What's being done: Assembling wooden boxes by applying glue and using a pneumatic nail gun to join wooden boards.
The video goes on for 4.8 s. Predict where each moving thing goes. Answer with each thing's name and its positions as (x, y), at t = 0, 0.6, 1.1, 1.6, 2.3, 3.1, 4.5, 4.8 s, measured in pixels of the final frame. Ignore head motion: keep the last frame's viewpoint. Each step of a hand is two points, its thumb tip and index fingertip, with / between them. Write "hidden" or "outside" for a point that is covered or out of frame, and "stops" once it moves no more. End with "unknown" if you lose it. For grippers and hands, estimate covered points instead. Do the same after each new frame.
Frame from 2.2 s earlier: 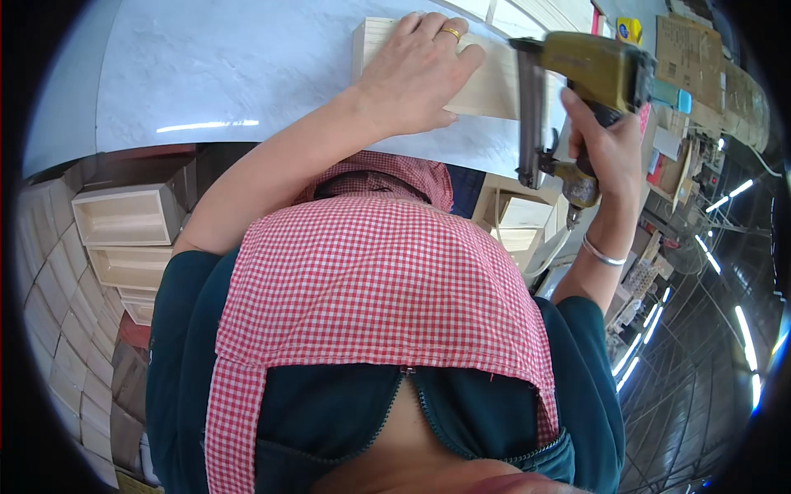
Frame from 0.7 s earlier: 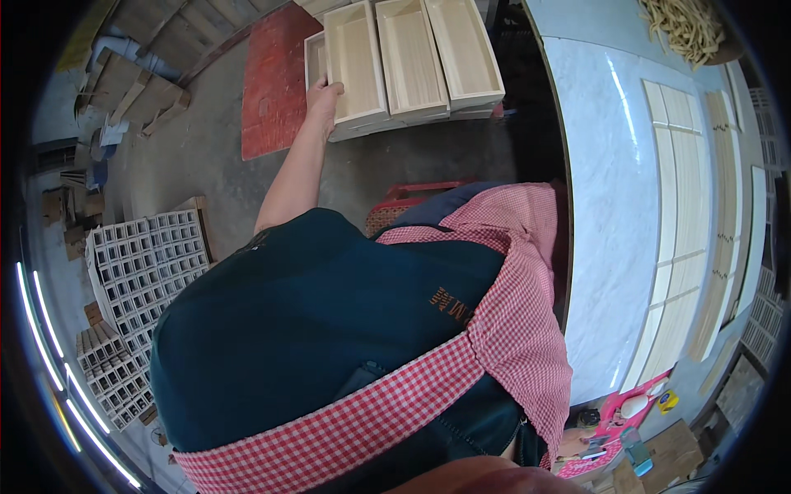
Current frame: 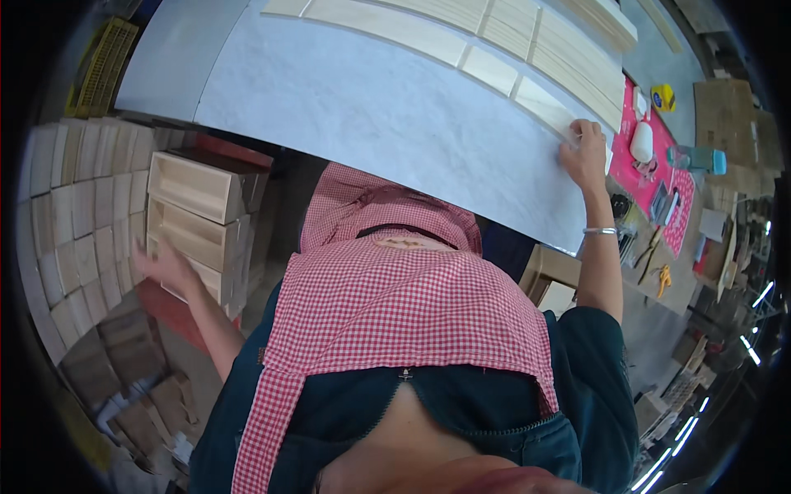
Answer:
pneumatic nail gun: (622, 225) (622, 225) (622, 225) (622, 225) (622, 225) (607, 233) (472, 236) (476, 231)
foldable wooden frame strip: (426, 43) (442, 41) (467, 106) (465, 114) (466, 116) (487, 110) (497, 113) (496, 114)
left hand: (157, 237)/(137, 240) (283, 30)/(289, 20) (392, 99)/(397, 56) (407, 112)/(406, 73) (392, 139)/(402, 66) (414, 142)/(402, 81) (444, 138)/(428, 82) (443, 129)/(431, 87)
right hand: (566, 144)/(573, 126) (596, 167)/(603, 151) (471, 168)/(481, 151) (449, 144)/(465, 138) (406, 150)/(400, 125) (603, 231)/(616, 236) (472, 242)/(496, 217) (472, 242)/(499, 216)

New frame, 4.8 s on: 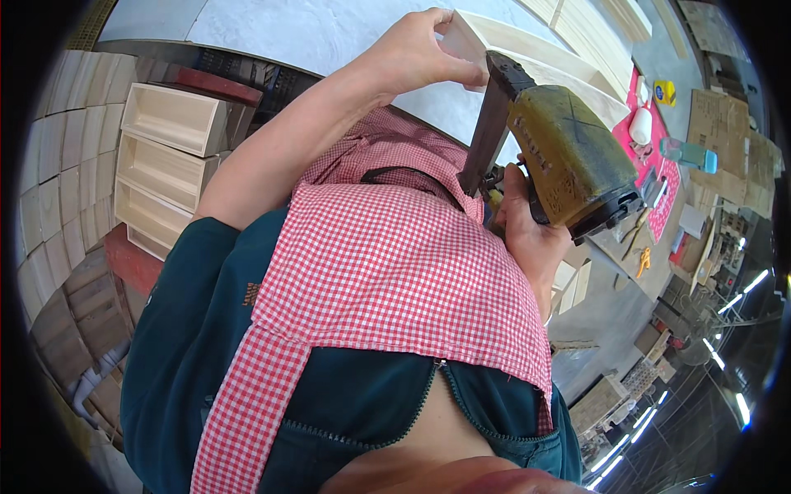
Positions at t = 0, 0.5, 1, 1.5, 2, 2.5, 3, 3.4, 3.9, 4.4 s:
pneumatic nail gun: (550, 151) (537, 156) (532, 154) (576, 171) (620, 197) stops
foldable wooden frame strip: (538, 62) (545, 51) (545, 52) (537, 51) (485, 45) (479, 43) stops
white glue bottle with red nozzle: (640, 125) (640, 125) (640, 125) (640, 125) (640, 125) (642, 117) (662, 118) (495, 61) (476, 43) (487, 5)
left hand: (484, 64)/(468, 27) (483, 47)/(472, 27) (487, 51)/(471, 27) (476, 44)/(454, 23) (383, 43)/outside (335, 41)/(337, 19) (336, 9)/(338, 23) (335, 16)/(317, 49) (319, 13)/(308, 52) (317, 18)/(308, 53)
right hand: (503, 182)/(528, 161) (495, 189)/(521, 170) (487, 189)/(516, 164) (539, 185)/(568, 176) (601, 213)/(619, 210) (634, 115)/(643, 131) (665, 124)/(663, 130) (509, 65)/(532, 50) (476, 46)/(512, 31) (482, 6)/(522, 1)

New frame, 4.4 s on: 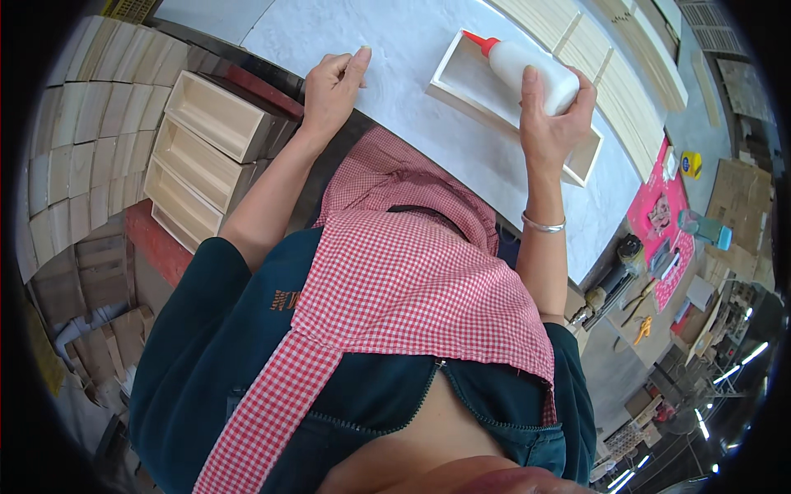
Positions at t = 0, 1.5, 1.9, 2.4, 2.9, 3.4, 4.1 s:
white glue bottle with red nozzle: (529, 74) (630, 202) (615, 237) (515, 147) (537, 166) (592, 227) (605, 240)
left hand: (369, 55)/(357, 87) (354, 50)/(351, 83) (356, 47)/(354, 80) (351, 56)/(353, 46) (341, 51)/(347, 41) (337, 47)/(343, 38) (330, 43)/(339, 35)
right hand: (525, 73)/(564, 70) (631, 198)/(646, 209) (617, 235)/(634, 244) (517, 147)/(550, 141) (533, 166)/(572, 163) (592, 225)/(615, 233) (606, 243)/(620, 252)

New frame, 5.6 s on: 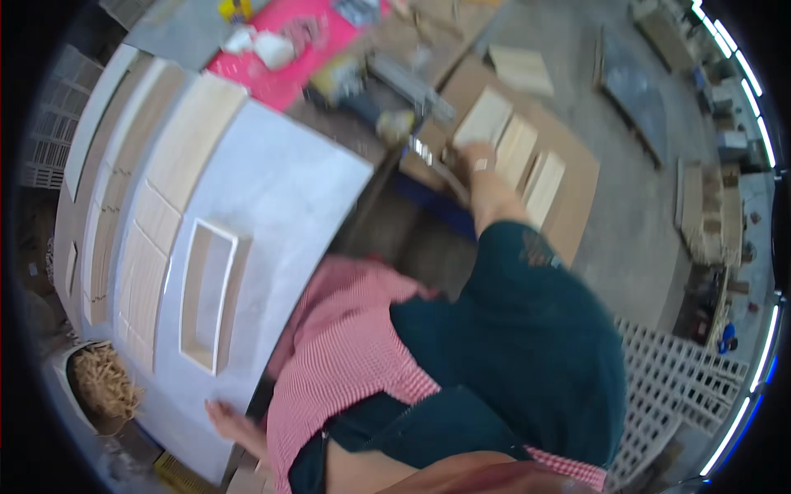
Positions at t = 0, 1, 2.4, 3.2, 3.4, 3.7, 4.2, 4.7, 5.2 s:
flat wooden board: (482, 121) (187, 256) (209, 301) (214, 288) stops
left hand: (206, 400)/(203, 394) (220, 394)/(211, 393) (224, 360)/(219, 360) (223, 366)/(220, 365) (227, 373)/(219, 373) (224, 340)/(203, 341) (254, 277)/(226, 280) stops
right hand: (452, 144)/(471, 153) (252, 226)/(186, 219) (222, 237)/(185, 229) (259, 219)/(256, 218) (266, 229)/(262, 227) (235, 217)/(231, 208) (226, 223)/(224, 215) (240, 220)/(237, 217) (268, 235)/(265, 232)

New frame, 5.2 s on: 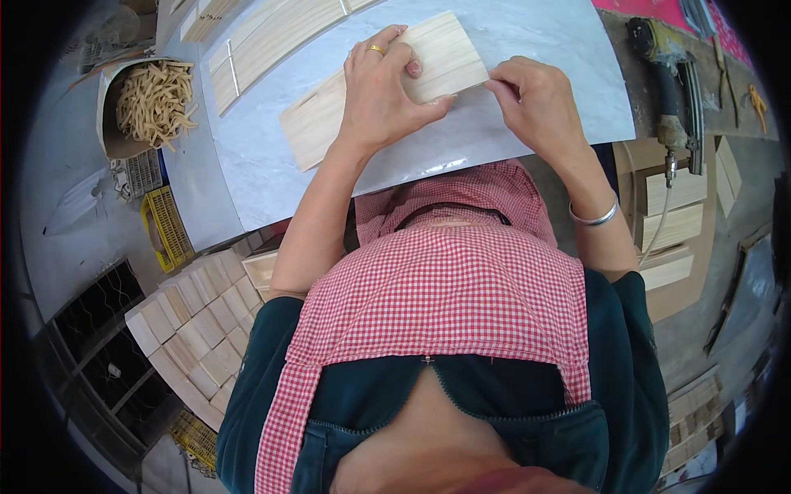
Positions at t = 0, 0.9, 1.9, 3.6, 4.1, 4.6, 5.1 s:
pneumatic nail gun: (667, 86) (663, 66) (559, 116) (485, 31) (472, 17) (494, 31) (497, 115)
foldable wooden frame strip: (387, 109) (387, 109) (401, 108) (394, 106) (395, 105) (376, 108) (396, 91)
flat wooden board: (383, 89) (377, 95) (392, 89) (391, 96) (391, 98) (371, 101) (390, 83)
left hand: (438, 100)/(409, 81) (474, 84)/(437, 56) (491, 95)/(468, 54) (485, 91)/(458, 48) (476, 85)/(450, 43) (391, 126)/(357, 92) (382, 134)/(361, 110)
right hand: (500, 85)/(499, 80) (658, 99)/(685, 90) (576, 131)/(599, 153) (517, 48)/(550, 71) (501, 30)/(541, 54) (519, 39)/(553, 60) (527, 119)/(557, 142)

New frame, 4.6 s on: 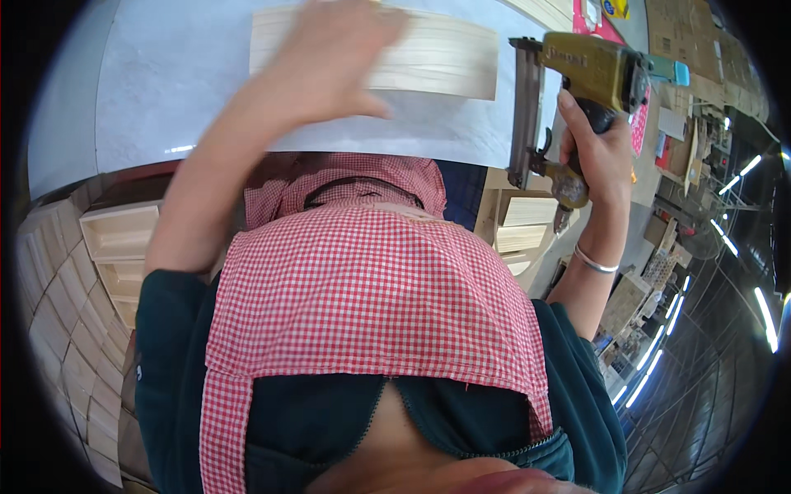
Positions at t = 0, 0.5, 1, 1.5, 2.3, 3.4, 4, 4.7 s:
pneumatic nail gun: (578, 101) (550, 143) (545, 137) (518, 142) (458, 139) (468, 45) (455, 18) (555, 46)
foldable wooden frame strip: (377, 62) (413, 58) (418, 62) (423, 56) (417, 43) (386, 54) (386, 54) (435, 59)
flat wooden board: (377, 52) (412, 48) (418, 51) (428, 47) (426, 33) (400, 42) (400, 42) (440, 52)
left hand: (381, 88)/(369, 34) (358, 90)/(352, 54) (359, 90)/(354, 52) (341, 100)/(325, 49) (361, 97)/(345, 48) (293, 74)/(263, 55) (276, 72)/(251, 57) (415, 90)/(419, 32)
right hand: (559, 99)/(562, 121) (531, 150)/(538, 172) (521, 144)/(531, 169) (496, 158)/(505, 166) (428, 169)/(446, 157) (434, 69)/(468, 88) (435, 35)/(472, 59) (534, 53)/(553, 80)

